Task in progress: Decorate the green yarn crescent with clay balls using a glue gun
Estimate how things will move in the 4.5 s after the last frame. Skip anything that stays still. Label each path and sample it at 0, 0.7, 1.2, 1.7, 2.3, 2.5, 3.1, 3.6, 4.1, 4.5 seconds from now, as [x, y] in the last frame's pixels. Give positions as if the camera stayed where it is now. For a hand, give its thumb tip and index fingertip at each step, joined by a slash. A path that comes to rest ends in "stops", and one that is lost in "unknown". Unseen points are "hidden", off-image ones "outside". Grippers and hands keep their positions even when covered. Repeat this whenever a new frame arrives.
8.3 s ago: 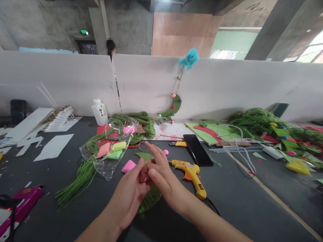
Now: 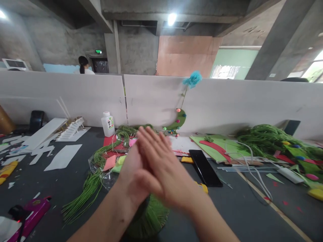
pink clay ball: hidden [156, 163] [153, 183] [149, 204] [166, 219] [168, 221] [173, 238] [155, 218] [153, 206] [156, 207]
yellow glue gun: [204, 188] [204, 188] [204, 188] [204, 188] [204, 188] [204, 188] [204, 188] [204, 188] [212, 186] [198, 185]
left hand: [151, 139]/[164, 130] [148, 137]/[154, 128] [141, 144]/[154, 139] [145, 173]/[160, 170] [171, 216]/[174, 222] [175, 217]/[179, 218] [176, 223]/[176, 230] [160, 212]/[162, 212] [159, 208]/[156, 200] [160, 207]/[158, 203]
right hand: [131, 173]/[135, 134] [132, 167]/[136, 133] [131, 169]/[136, 139] [149, 214]/[150, 202] [170, 223]/[160, 203] [169, 238]/[162, 214] outside/[168, 220] [204, 209]/[221, 224] [212, 207]/[211, 194] [195, 210]/[190, 208]

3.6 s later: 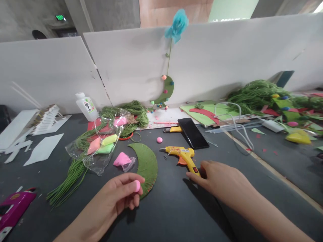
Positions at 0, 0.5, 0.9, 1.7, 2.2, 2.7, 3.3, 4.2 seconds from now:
pink clay ball: [136, 186] [135, 178] [139, 180] [140, 181] [141, 181] [141, 181] [141, 181] [155, 179]
yellow glue gun: [185, 155] [192, 146] [176, 149] [176, 161] [174, 161] [178, 168] [174, 160] [200, 145]
left hand: [141, 181]/[145, 180] [141, 177]/[140, 170] [143, 175]/[143, 172] [145, 174]/[144, 174] [144, 175]/[143, 173] [143, 175]/[142, 173] [144, 175]/[143, 174] [159, 179]/[157, 179]
right hand: [189, 168]/[204, 178] [194, 166]/[195, 154] [176, 172]/[173, 171] [169, 190]/[157, 173] [169, 191]/[157, 177] [169, 191]/[163, 193] [169, 189]/[158, 174] [184, 151]/[180, 159]

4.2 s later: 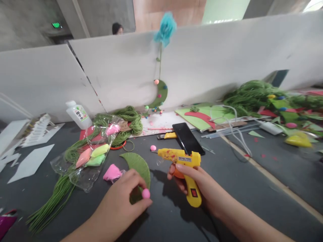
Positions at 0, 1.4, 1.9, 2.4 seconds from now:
pink clay ball: [146, 194] [152, 160] stops
yellow glue gun: [186, 163] hidden hidden [132, 169]
right hand: [174, 165]/[171, 173] [203, 141]/[203, 135] [207, 132]/[208, 129] [235, 146]/[236, 148]

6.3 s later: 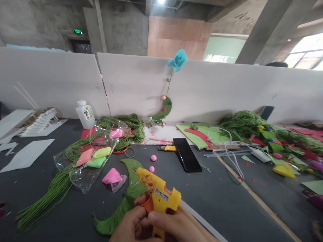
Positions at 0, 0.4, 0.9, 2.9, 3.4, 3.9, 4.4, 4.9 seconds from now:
pink clay ball: [151, 169] [151, 169] [153, 170] [129, 194] [129, 194] [129, 194] [135, 206] [139, 208]
yellow glue gun: [160, 195] [187, 160] [194, 164] hidden hidden [180, 205] [185, 176] [186, 178]
long translucent glue stick: [203, 222] [271, 174] [279, 194] hidden hidden [210, 207] [214, 183] [215, 186]
right hand: [151, 215]/[142, 198] [176, 164]/[170, 166] [181, 169]/[178, 170] unknown

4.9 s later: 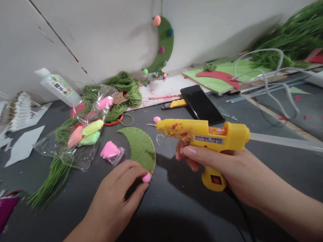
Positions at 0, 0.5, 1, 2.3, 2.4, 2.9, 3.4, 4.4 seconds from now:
pink clay ball: [146, 177] [145, 174] [149, 174] [149, 174] [148, 173] [149, 173] [153, 175] [141, 153]
yellow glue gun: [209, 138] [209, 139] [210, 139] [210, 141] [211, 140] [183, 142] [187, 134] [216, 120]
green yarn crescent: [144, 155] [144, 155] [144, 155] [144, 155] [144, 155] [141, 162] [141, 165] [133, 168]
long translucent glue stick: [287, 143] [280, 142] [282, 142] [283, 144] [286, 143] [306, 159] [322, 160] hidden
left hand: [145, 179]/[148, 178] [144, 176]/[148, 175] [147, 176]/[152, 173] [147, 173]/[152, 170] [143, 172]/[146, 168] [132, 183]/[131, 160] [131, 179]/[139, 158] [124, 175]/[127, 144]
right hand: [180, 146]/[185, 159] [180, 148]/[183, 158] [181, 148]/[179, 154] [180, 152]/[177, 155] [181, 150]/[179, 155] [166, 145]/[160, 140] [172, 135]/[168, 141] [200, 121]/[189, 132]

